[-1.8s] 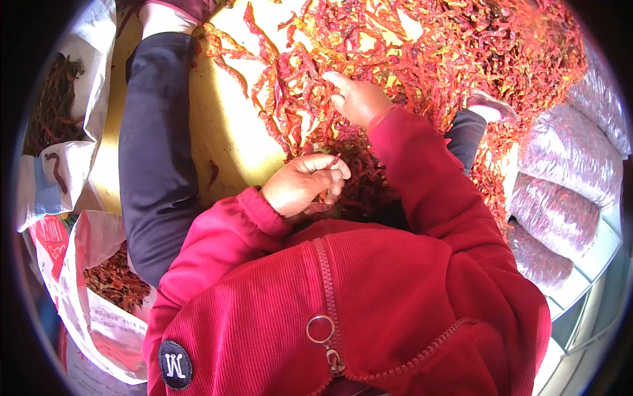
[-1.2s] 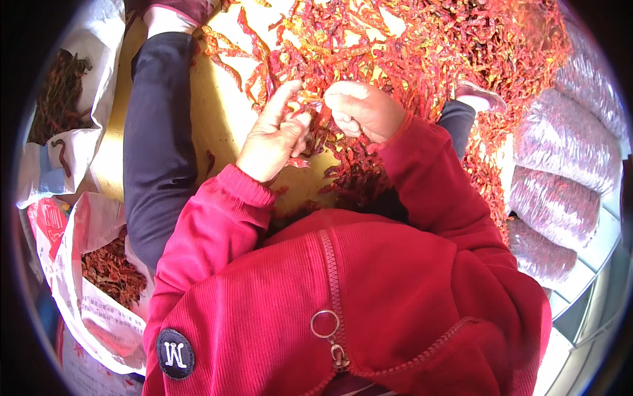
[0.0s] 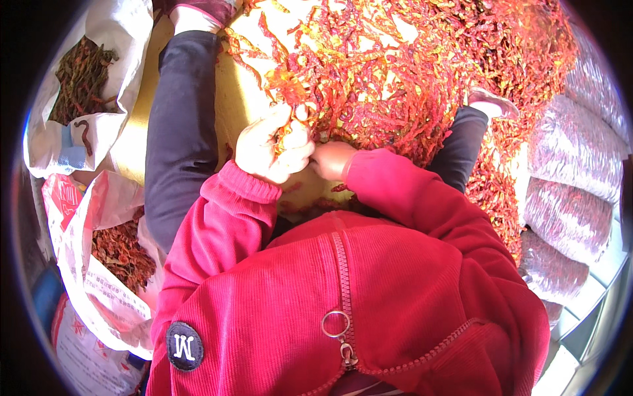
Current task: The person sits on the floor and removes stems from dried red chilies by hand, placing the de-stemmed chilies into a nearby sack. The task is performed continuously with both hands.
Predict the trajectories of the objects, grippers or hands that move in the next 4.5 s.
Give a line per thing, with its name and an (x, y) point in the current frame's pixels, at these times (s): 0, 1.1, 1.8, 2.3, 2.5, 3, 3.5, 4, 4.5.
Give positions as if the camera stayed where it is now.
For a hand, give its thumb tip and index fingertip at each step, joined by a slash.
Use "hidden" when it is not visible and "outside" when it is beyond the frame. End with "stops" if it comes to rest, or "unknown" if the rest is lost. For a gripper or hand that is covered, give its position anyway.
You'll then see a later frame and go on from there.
handful of dried red chilies: (287, 131) (314, 161) (324, 180) (339, 196) (334, 186) (323, 168) (325, 167) (325, 184) (322, 180)
left hand: (283, 107)/(297, 112) (310, 126)/(329, 135) (339, 145)/(348, 157) (356, 176)/(353, 186) (346, 162)/(346, 175) (331, 136)/(334, 153) (338, 147)/(349, 141) (343, 157)/(344, 166) (334, 153)/(344, 156)
right hand: (314, 162)/(309, 157) (351, 137)/(353, 124) (353, 133)/(359, 142) (366, 131)/(365, 138) (387, 120)/(389, 115) (344, 96)/(354, 99) (353, 156)/(354, 153) (348, 168)/(357, 163) (347, 159)/(354, 158)

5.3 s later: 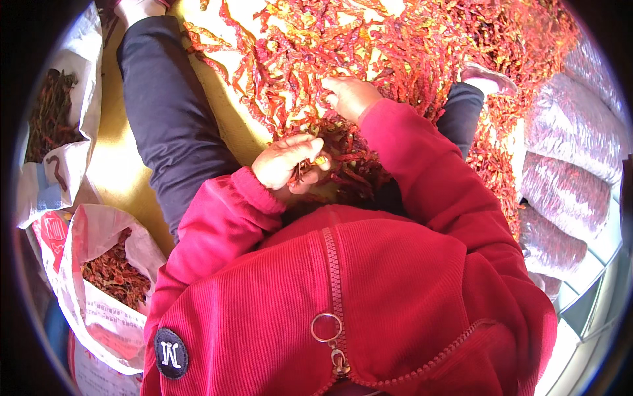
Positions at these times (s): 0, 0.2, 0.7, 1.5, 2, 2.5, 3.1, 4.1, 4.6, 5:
handful of dried red chilies: (307, 169) (301, 171) (303, 177) (296, 171) (299, 166) (300, 164) (299, 155) (306, 164) (306, 164) (295, 141)
left hand: (316, 138)/(322, 148) (315, 140)/(320, 143) (321, 145)/(329, 151) (310, 139)/(320, 139) (316, 129)/(319, 140) (311, 128)/(321, 127) (300, 123)/(307, 125) (312, 141)/(321, 134) (315, 130)/(322, 135) (294, 112)/(299, 103)
right hand: (331, 94)/(328, 85) (334, 95)/(331, 86) (328, 152)/(326, 141) (356, 118)/(353, 109) (354, 84)/(352, 86) (324, 136)/(321, 134) (320, 131)/(315, 126) (345, 92)/(336, 88) (298, 75)/(293, 68) (318, 95)/(314, 89)

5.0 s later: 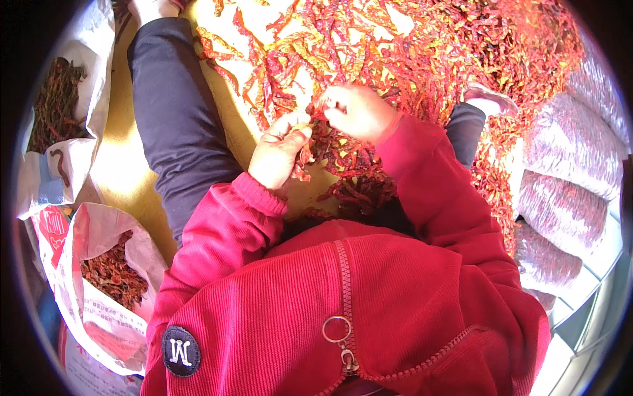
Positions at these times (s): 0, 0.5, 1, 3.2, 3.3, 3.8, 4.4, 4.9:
handful of dried red chilies: (304, 158) (310, 168) (297, 163) (307, 160) (304, 163) (303, 147) (284, 169) (274, 171)
left hand: (305, 130)/(311, 121) (313, 132)/(320, 132) (298, 131)/(303, 130) (311, 127)/(317, 130) (306, 131)/(315, 130) (310, 122)/(319, 112) (282, 135)/(290, 131) (281, 145)/(296, 140)
right hand: (329, 113)/(325, 107) (322, 145)/(324, 143) (342, 100)/(336, 91) (310, 28)/(316, 25) (304, 29)/(313, 25) (317, 116)/(326, 113) (298, 77)/(301, 55) (223, 54)/(217, 39)

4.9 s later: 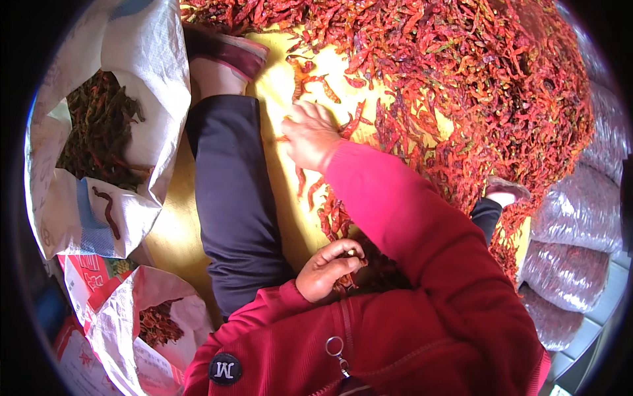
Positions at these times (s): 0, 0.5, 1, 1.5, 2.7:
handful of dried red chilies: (345, 279) (342, 281) (346, 270) (342, 262) (349, 271)
left hand: (354, 261)/(363, 256) (342, 253)/(351, 271) (346, 242)/(354, 240) (339, 235)/(346, 239) (352, 249)/(356, 256)
right hand: (292, 144)/(287, 124) (334, 77)/(332, 59) (364, 165)/(368, 164) (350, 161)/(337, 147) (369, 88)/(371, 83)

